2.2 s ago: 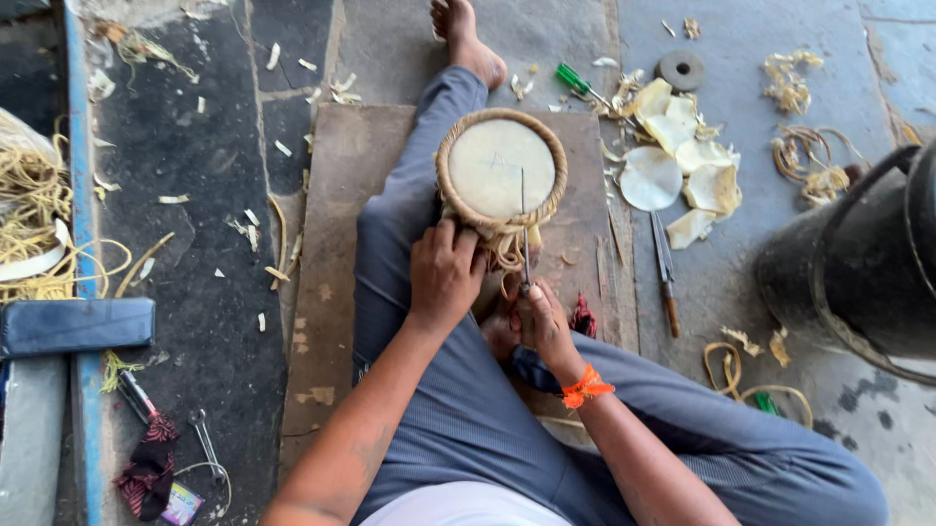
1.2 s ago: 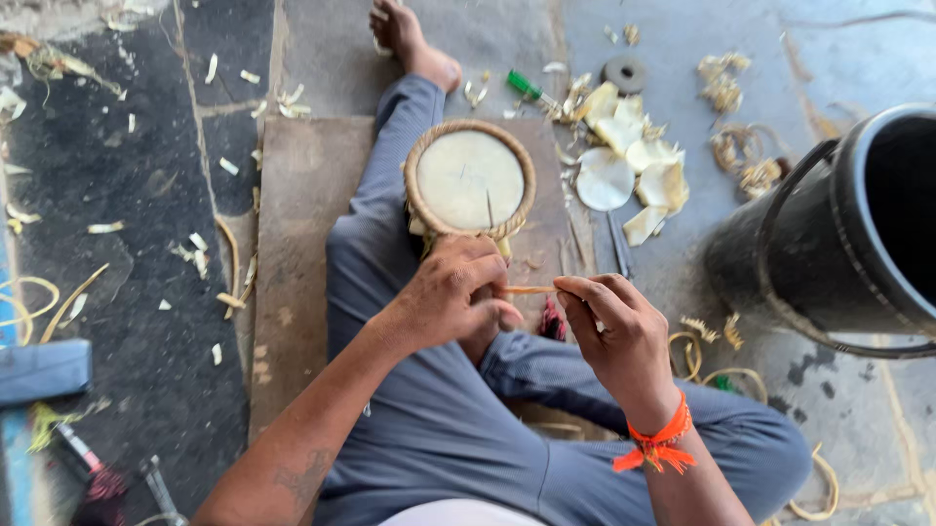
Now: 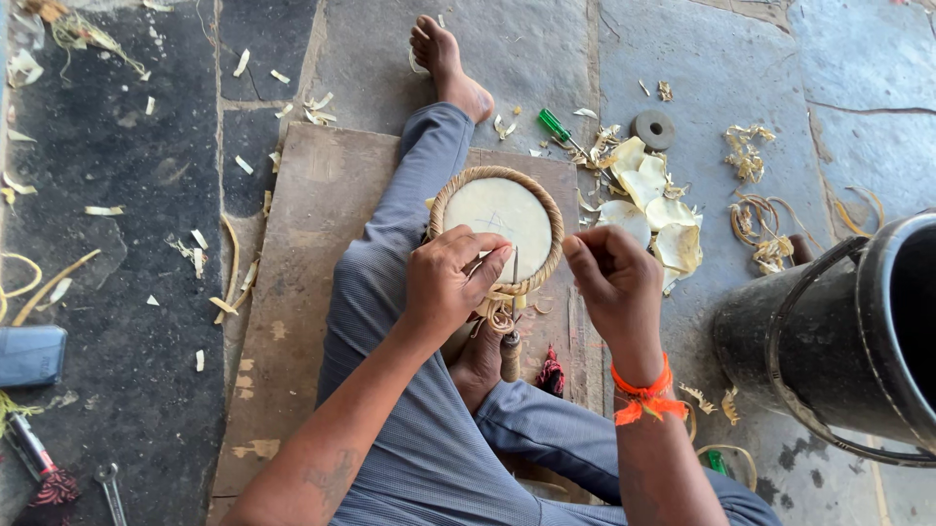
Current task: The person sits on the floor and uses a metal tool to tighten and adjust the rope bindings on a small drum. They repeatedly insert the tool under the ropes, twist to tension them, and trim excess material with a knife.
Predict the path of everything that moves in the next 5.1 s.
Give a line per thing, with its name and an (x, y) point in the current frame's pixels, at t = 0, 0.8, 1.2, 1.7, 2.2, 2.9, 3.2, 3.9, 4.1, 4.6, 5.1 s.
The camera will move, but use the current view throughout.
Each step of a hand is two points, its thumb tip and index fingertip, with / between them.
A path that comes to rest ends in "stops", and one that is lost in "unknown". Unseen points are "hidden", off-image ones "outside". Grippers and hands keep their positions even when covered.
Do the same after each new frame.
small red drum with hide head: (496, 234) (496, 234) (496, 234) (496, 234) (495, 225) (475, 234) (498, 231) (489, 229) (498, 240) (499, 237) (511, 246)
wooden-handled metal awl: (512, 335) (512, 335) (512, 335) (512, 335) (514, 348) (631, 342) (601, 370) stops
small red and black rag: (551, 374) (551, 374) (551, 374) (551, 374) (551, 374) (551, 374) (558, 388) (532, 361) (523, 352) (496, 325) (504, 350)
thin rawhide lacing strip: (524, 251) (518, 247) (504, 253) (513, 248) (524, 228) (495, 283) (507, 281) (508, 292) (506, 291) (507, 288) (523, 315)
left hand: (509, 248)/(504, 243) (521, 248)/(511, 243) (489, 269)/(472, 263) (510, 269)/(508, 250) (507, 219)/(507, 208) (497, 252)/(486, 240) (496, 274)/(490, 255) (512, 298)/(511, 279) (516, 292)/(519, 274) (505, 253)/(497, 261) (514, 274)/(507, 272)
right hand: (567, 242)/(572, 244) (525, 254)/(528, 241) (544, 253)/(546, 252) (529, 253)/(533, 247) (490, 339)/(491, 332) (617, 355)/(623, 344) (546, 386)/(555, 374) (504, 299)/(491, 279) (492, 317)/(489, 282) (512, 301)/(492, 313) (528, 329)/(505, 334)

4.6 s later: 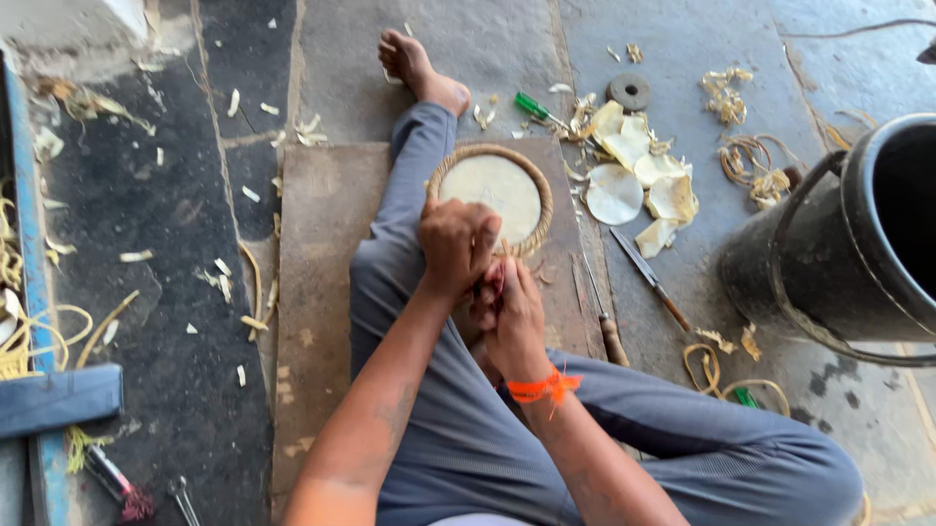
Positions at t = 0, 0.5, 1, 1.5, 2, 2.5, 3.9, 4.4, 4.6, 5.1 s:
wooden-handled metal awl: (603, 314) (603, 314) (603, 314) (603, 314) (603, 314) (603, 314) (603, 314) (604, 336) (606, 339) (593, 291)
small red and black rag: (497, 285) (504, 299) (539, 311) (555, 291) (526, 312) (538, 381) (505, 324) (571, 334) stops
thin rawhide lacing strip: (506, 253) (521, 271) (508, 295) (508, 288) (505, 291) (533, 321) (525, 291) (485, 216) stops
left hand: (494, 216)/(489, 227) (506, 235)/(500, 235) (491, 289)/(510, 261) (491, 279)/(501, 259) (496, 280)/(500, 251) (503, 278)/(500, 248) (505, 208)/(493, 200) (511, 280)/(518, 263) (506, 258)/(513, 241) (476, 191)/(483, 166)
right hand: (512, 264)/(496, 279) (528, 284)/(507, 291) (556, 333)/(551, 312) (554, 303)/(557, 283) (541, 298)/(532, 310) (570, 363)/(559, 371) (531, 299)/(517, 318) (599, 346)/(604, 331) (607, 356)/(619, 345) (604, 342)/(599, 303)

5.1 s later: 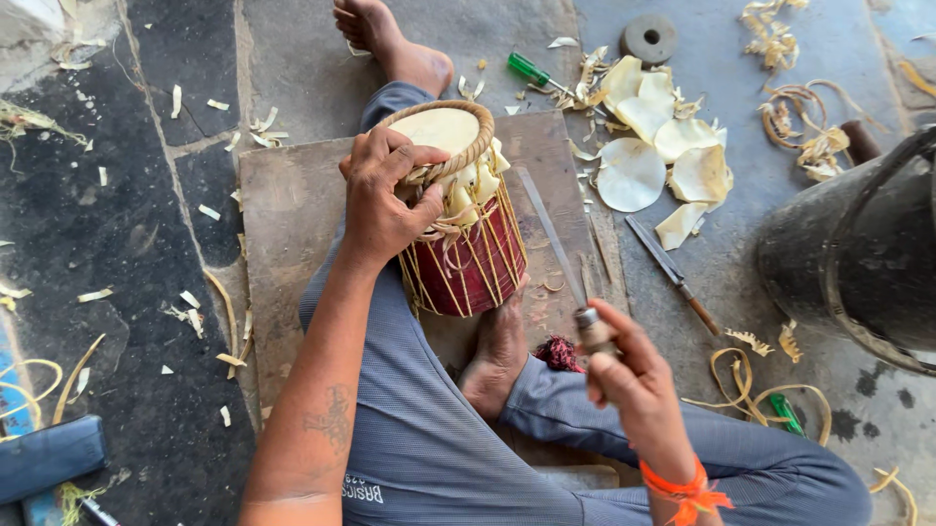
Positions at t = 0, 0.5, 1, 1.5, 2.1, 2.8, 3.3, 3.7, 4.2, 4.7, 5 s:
small red drum with hide head: (450, 202) (449, 204) (445, 203) (438, 206) (462, 207) (490, 218) (484, 197) (482, 202) stops
wooden-handled metal awl: (584, 308) (529, 304) (526, 301) (511, 308) (505, 306) (496, 339) stops
thin rawhide lacing strip: (446, 226) (446, 226) (446, 226) (446, 226) (462, 270) (481, 320) (552, 298) (523, 301) (503, 302) (507, 276) (500, 247)
left hand: (437, 191)/(442, 159) (437, 196)/(441, 165) (436, 196)/(438, 166) (430, 196)/(432, 166) (475, 273)/(488, 225) (467, 305)/(494, 297) (505, 294)/(499, 285) (496, 301)/(490, 290) (501, 291)/(499, 269) (496, 266)/(497, 250) (481, 239)/(479, 233)
right hand: (599, 361)/(596, 309) (539, 351)/(547, 299) (540, 346)/(544, 299) (532, 347)/(525, 304) (519, 328)/(511, 300) (487, 327)/(483, 328) (614, 300)/(607, 287) (548, 287)/(545, 273) (516, 293)/(520, 282) (513, 264)/(528, 257) (530, 249)/(538, 241)

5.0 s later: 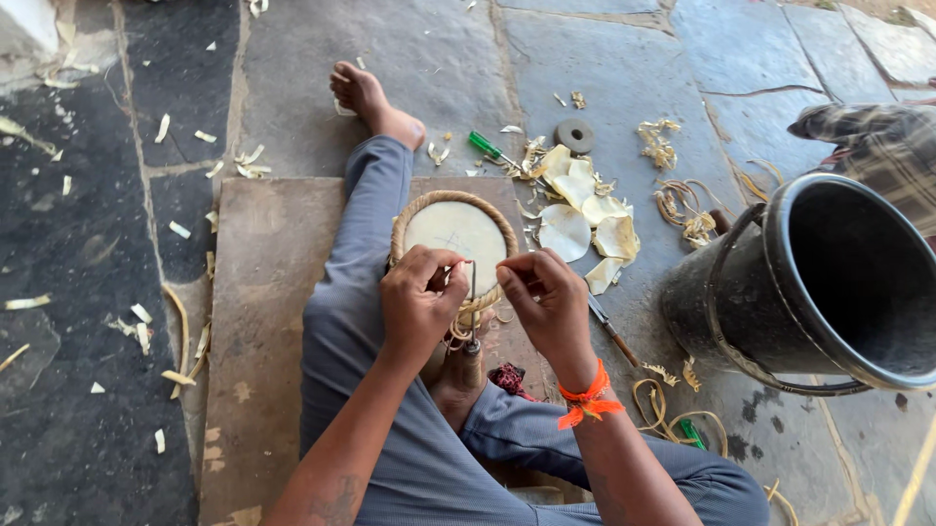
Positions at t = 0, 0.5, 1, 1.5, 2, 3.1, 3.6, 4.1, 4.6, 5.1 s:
small red drum with hide head: (455, 251) (455, 251) (455, 251) (455, 251) (440, 239) (438, 256) (442, 255) (446, 258) (444, 262) (440, 266)
wooden-handled metal awl: (472, 340) (472, 340) (472, 340) (472, 340) (463, 336) (594, 363) stops
small red and black rag: (509, 380) (509, 380) (509, 380) (509, 380) hidden (506, 357) (455, 358) (454, 359) (441, 366) (444, 361)
thin rawhide lacing strip: (483, 263) (475, 265) (467, 271) (460, 279) (452, 263) (456, 320) (454, 319) (461, 317) (451, 325) (458, 330)
left hand: (461, 266)/(460, 261) (463, 268)/(461, 263) (469, 269)/(464, 267) (468, 287)/(453, 277) (458, 248)/(438, 269) (441, 313)/(431, 300) (451, 330)/(446, 319) (454, 326)/(454, 313) (453, 285)/(448, 293) (450, 270)/(438, 283)
right hand: (500, 272)/(505, 269) (488, 274)/(492, 264) (480, 269)/(485, 264) (480, 270)/(481, 267) (452, 346)/(450, 331) (504, 359)/(503, 353) (460, 326)/(452, 315) (451, 347)/(442, 307) (449, 332)/(437, 358) (456, 332)/(445, 357)

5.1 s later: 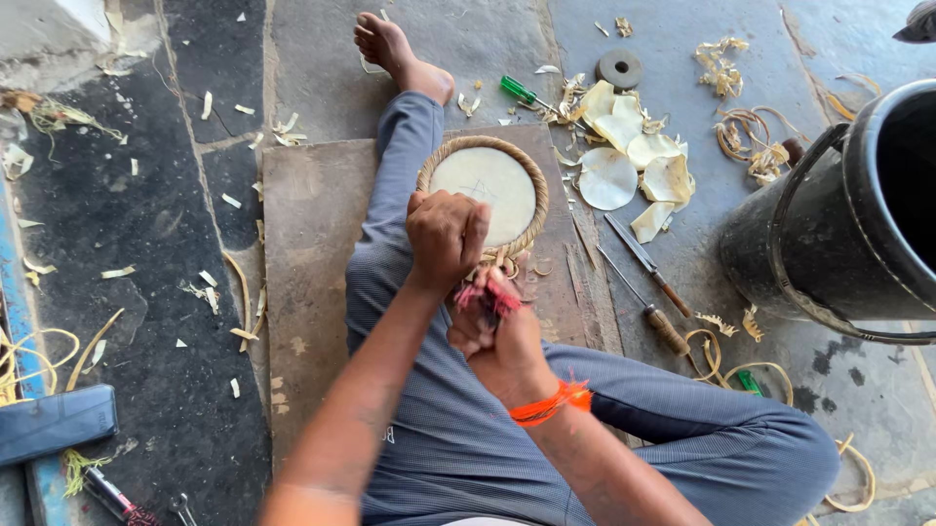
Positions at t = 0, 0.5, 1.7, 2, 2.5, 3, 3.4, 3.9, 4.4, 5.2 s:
small red drum with hide head: (483, 200) (487, 198) (491, 194) (488, 196) (490, 199) (485, 193) (483, 192) (475, 191) (468, 195) (459, 202)
wooden-handled metal awl: (646, 305) (646, 305) (646, 305) (646, 305) (646, 305) (646, 305) (646, 305) (646, 305) (646, 305) (631, 316)
small red and black rag: (487, 295) (552, 303) (533, 266) (521, 294) (521, 315) (536, 286) (480, 297) (457, 302) (505, 302) (568, 302)
thin rawhide lacing strip: (500, 264) (508, 279) (508, 273) (502, 274) (502, 276) (488, 275) (497, 254) (483, 272) (506, 239) (451, 157)
left hand: (492, 203)/(481, 218) (494, 265)/(499, 232) (502, 260)/(504, 221) (499, 266)/(498, 208) (502, 256)/(500, 197) (471, 283)/(469, 288) (479, 229)/(481, 234) (477, 200)/(478, 211) (490, 256)/(481, 247) (433, 175)/(417, 180)
right hand: (500, 267)/(489, 291) (560, 295)/(543, 278) (535, 273)/(545, 268) (524, 264)/(522, 270) (528, 272)/(524, 282) (541, 291)/(537, 265) (497, 271)/(479, 284) (470, 293)/(463, 304) (531, 220)/(530, 232) (629, 335)/(628, 337)

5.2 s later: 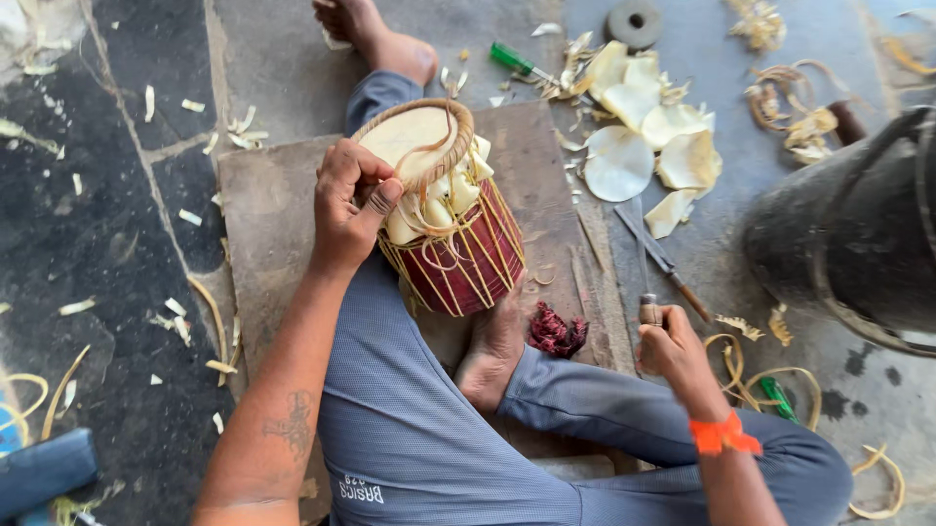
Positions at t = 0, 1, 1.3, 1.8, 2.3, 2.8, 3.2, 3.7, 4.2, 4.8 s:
small red drum with hide head: (439, 205) (446, 181) (447, 188) (443, 188) (460, 183) (443, 190) (456, 211) (460, 222) stops
wooden-handled metal awl: (648, 298) (518, 291) (512, 305) (518, 279) (468, 257) (499, 290) stops
thin rawhide lacing strip: (424, 153) (423, 137) (421, 137) (412, 131) (445, 167) (462, 197) (476, 218) (503, 246) (501, 261) (504, 252)
left hand: (402, 179)/(386, 183) (394, 161)/(382, 174) (393, 162)/(380, 175) (383, 157)/(372, 172) (438, 201)/(421, 202) (455, 235)/(439, 234) (462, 234)/(448, 230) (511, 284)/(484, 263) (496, 268)/(492, 254) (483, 240)/(472, 240)
right hand: (644, 324)/(644, 323) (536, 321)/(540, 272) (532, 321)/(527, 284) (530, 311)/(534, 270) (506, 275)/(478, 247) (558, 254)/(554, 216) (499, 213)/(500, 198) (526, 252)/(520, 237) (510, 259)/(531, 248) (525, 235)/(537, 234)

